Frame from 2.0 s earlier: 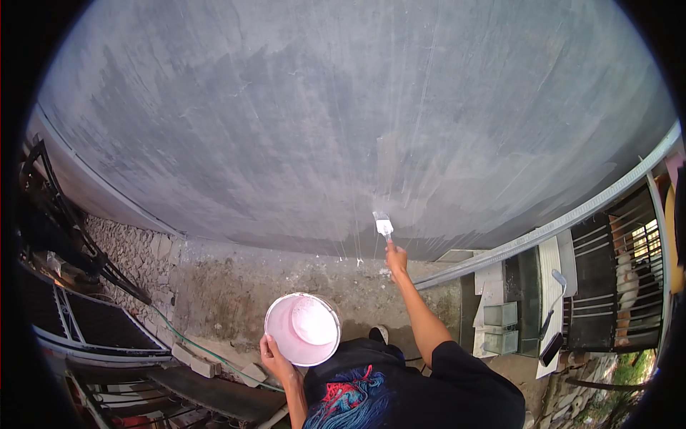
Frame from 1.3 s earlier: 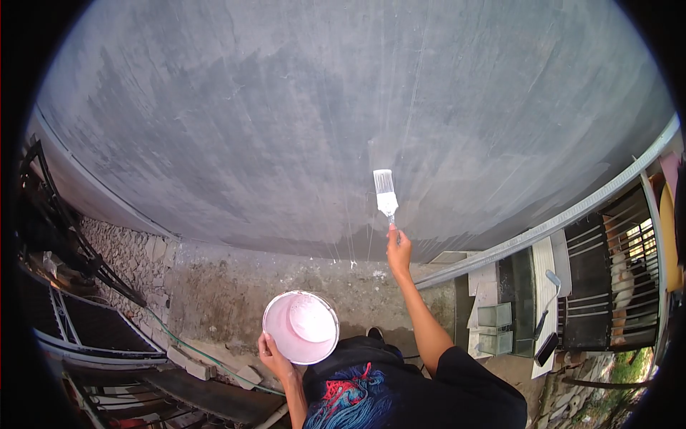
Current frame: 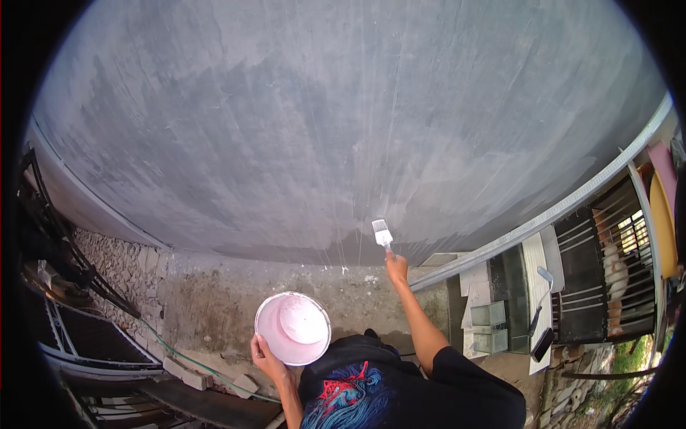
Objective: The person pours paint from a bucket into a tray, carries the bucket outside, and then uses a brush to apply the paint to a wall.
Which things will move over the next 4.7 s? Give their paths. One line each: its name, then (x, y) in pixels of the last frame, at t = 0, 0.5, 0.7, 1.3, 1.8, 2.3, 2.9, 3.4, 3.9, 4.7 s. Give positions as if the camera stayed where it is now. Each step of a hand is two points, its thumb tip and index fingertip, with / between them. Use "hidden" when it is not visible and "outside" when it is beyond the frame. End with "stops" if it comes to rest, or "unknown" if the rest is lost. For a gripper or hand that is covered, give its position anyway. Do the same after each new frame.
small paint bucket with pale pink interior: (294, 328) (295, 326) (297, 328) (294, 323) (283, 324) (267, 311) (266, 308) (277, 313) (280, 319) (269, 322)
white-stained paintbrush: (384, 238) (402, 168) (391, 188) (387, 171) (355, 236) (353, 146) (356, 202) (357, 207) (359, 168) (361, 222)
left hand: (258, 337)/(263, 330) (259, 335)/(264, 328) (260, 336)/(266, 329) (258, 330)/(263, 324) (249, 332)/(254, 326) (233, 314)/(239, 309) (232, 308)/(238, 304) (242, 315)/(248, 310) (246, 323)/(251, 318) (236, 328)/(242, 323)
right hand: (387, 249)/(386, 260) (405, 207)/(403, 216) (395, 221)/(399, 225) (396, 208)/(399, 215) (359, 244)/(360, 256) (354, 189)/(350, 207) (361, 220)/(357, 234) (363, 229)/(362, 244) (366, 199)/(359, 217) (363, 237)/(359, 248)

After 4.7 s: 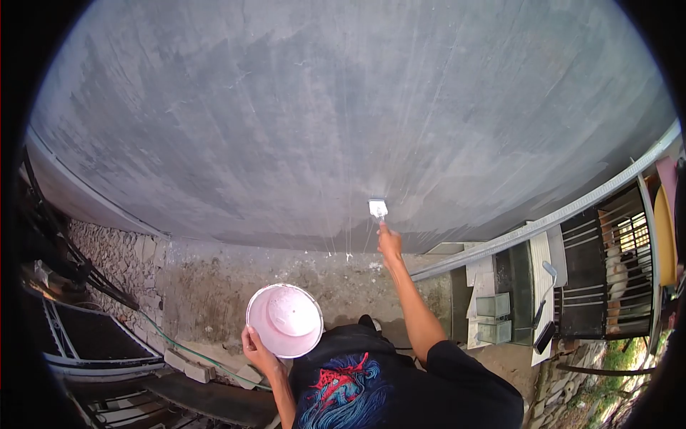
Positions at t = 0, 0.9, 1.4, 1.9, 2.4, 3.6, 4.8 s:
small paint bucket with pale pink interior: (285, 320) (275, 341) (255, 349) (202, 357) (195, 358) (149, 330) (103, 271)
white-stained paintbrush: (378, 210) (355, 217) (268, 178) (260, 205) (211, 144) (137, 192) (101, 254)
left hand: (249, 329)/(254, 322) (245, 358)/(247, 351) (231, 369)/(234, 362) (183, 372)/(186, 366) (177, 372)/(181, 366) (138, 346)/(142, 342) (94, 274)/(96, 272)
right hand: (380, 225)/(376, 237) (358, 231)/(359, 244) (280, 208)/(288, 221) (265, 215)/(266, 227) (219, 185)/(225, 200) (143, 213)/(149, 216) (101, 260)/(106, 262)

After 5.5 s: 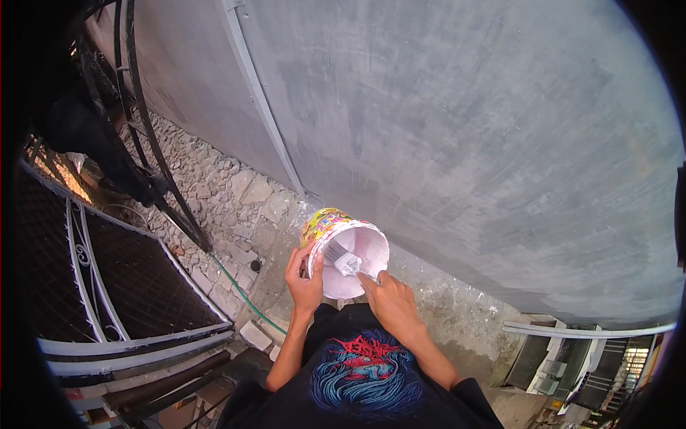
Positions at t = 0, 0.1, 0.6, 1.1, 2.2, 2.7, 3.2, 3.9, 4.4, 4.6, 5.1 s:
small paint bucket with pale pink interior: (344, 253) (343, 254) (327, 253) (317, 255) (318, 252) (317, 251) (312, 251) (311, 257) (316, 254) (325, 257) (314, 258)
white-stained paintbrush: (347, 264) (345, 267) (373, 258) (441, 225) (466, 184) (425, 218) (441, 178) (428, 186) (340, 253) (331, 245) (318, 255)
left hand: (320, 254)/(314, 242) (317, 256)/(312, 244) (297, 251)/(296, 244) (285, 253)/(283, 248) (286, 247)/(284, 243) (287, 245)/(285, 242) (282, 248)/(280, 244) (279, 255)/(277, 251) (289, 254)/(285, 246) (298, 258)/(294, 248) (288, 258)/(283, 248)
right hand: (369, 291)/(364, 274) (370, 292)/(366, 276) (407, 277)/(398, 277) (442, 238)/(433, 241) (463, 213)/(451, 217) (427, 227)/(419, 234) (438, 207)/(429, 214) (429, 214)/(418, 220) (370, 279)/(362, 262) (352, 275)/(341, 256) (345, 283)/(334, 265)

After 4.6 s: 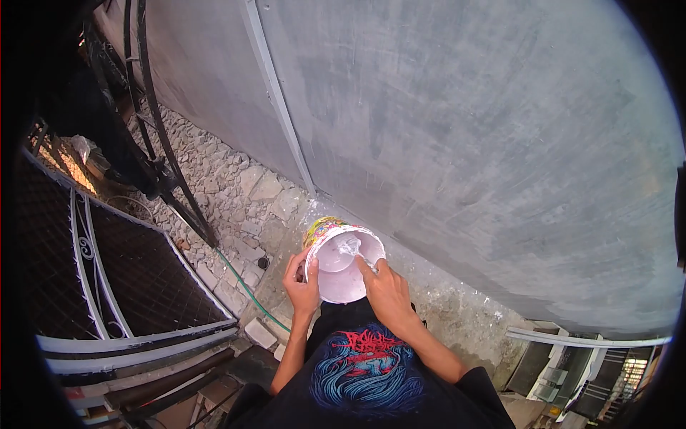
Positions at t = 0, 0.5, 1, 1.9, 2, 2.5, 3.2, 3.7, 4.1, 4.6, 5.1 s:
small paint bucket with pale pink interior: (343, 260) (331, 260) (331, 259) (322, 260) (322, 261) (331, 276) (312, 248) (335, 241) (349, 242) (348, 246) (345, 247)
white-stained paintbrush: (350, 248) (336, 258) (328, 273) (362, 271) (371, 272) (425, 268) (387, 191) (390, 184) (380, 207) (375, 216) (380, 204)
left hand: (313, 260)/(309, 249) (303, 260)/(297, 249) (303, 260)/(298, 249) (293, 260)/(291, 253) (293, 260)/(290, 254) (305, 279)/(301, 274) (294, 243)/(293, 237) (321, 234)/(321, 228) (338, 233)/(340, 229) (348, 236)/(351, 232) (342, 238)/(345, 233)
right hand: (373, 281)/(362, 260) (365, 289)/(354, 269) (352, 291)/(348, 280) (396, 285)/(388, 284) (404, 288)/(395, 290) (418, 291)/(412, 293) (381, 219)/(388, 210) (381, 209)/(387, 199) (373, 225)/(378, 217) (375, 234)/(378, 230) (381, 228)/(380, 219)

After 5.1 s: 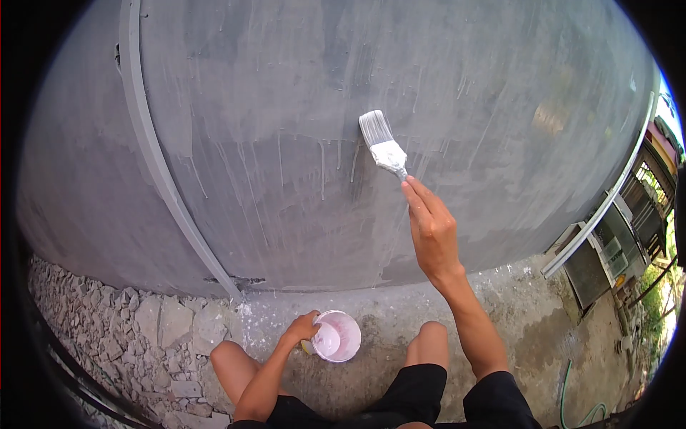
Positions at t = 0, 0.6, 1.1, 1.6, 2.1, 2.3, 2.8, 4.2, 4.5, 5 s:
small paint bucket with pale pink interior: (334, 336) (322, 338) (318, 338) (322, 341) (321, 345) (318, 340) (313, 337) stops
white-stained paintbrush: (389, 157) (406, 154) (361, 261) (331, 338) (328, 342) (340, 332) (343, 317) (330, 242) (325, 270) (364, 142)
left hand: (321, 326)/(319, 317) (306, 329)/(305, 318) (301, 331)/(300, 320) (306, 335)/(305, 322) (307, 340)/(309, 324) (301, 336)/(300, 322) (293, 334)/(291, 322) (289, 330)/(290, 322) stops
right hand: (418, 210)/(410, 185) (429, 197)/(426, 180) (382, 284)/(376, 274) (353, 346)/(344, 339) (350, 348)/(343, 343) (362, 338)/(361, 334) (374, 327)/(372, 321) (362, 279)/(346, 261) (347, 285)/(340, 275) (396, 188)/(391, 170)

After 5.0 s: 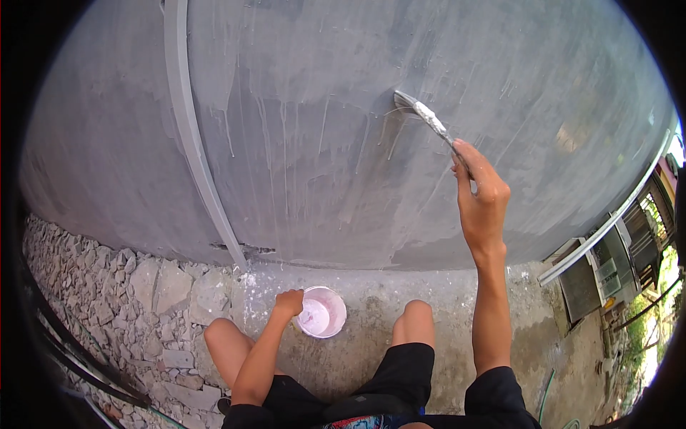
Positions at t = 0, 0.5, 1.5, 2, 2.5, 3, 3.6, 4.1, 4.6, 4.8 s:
white-stained paintbrush: (430, 118) (384, 219) (415, 178) (424, 189) (408, 206) (427, 190) (391, 254) (416, 199) (421, 180) (406, 168)
right hand: (454, 168)/(453, 150) (404, 253)/(397, 239) (434, 225)/(428, 205) (443, 225)/(437, 210) (424, 246)/(418, 228) (444, 230)/(439, 212) (407, 274)/(400, 260) (432, 245)/(428, 228) (435, 230)/(430, 212) (424, 228)/(419, 206)

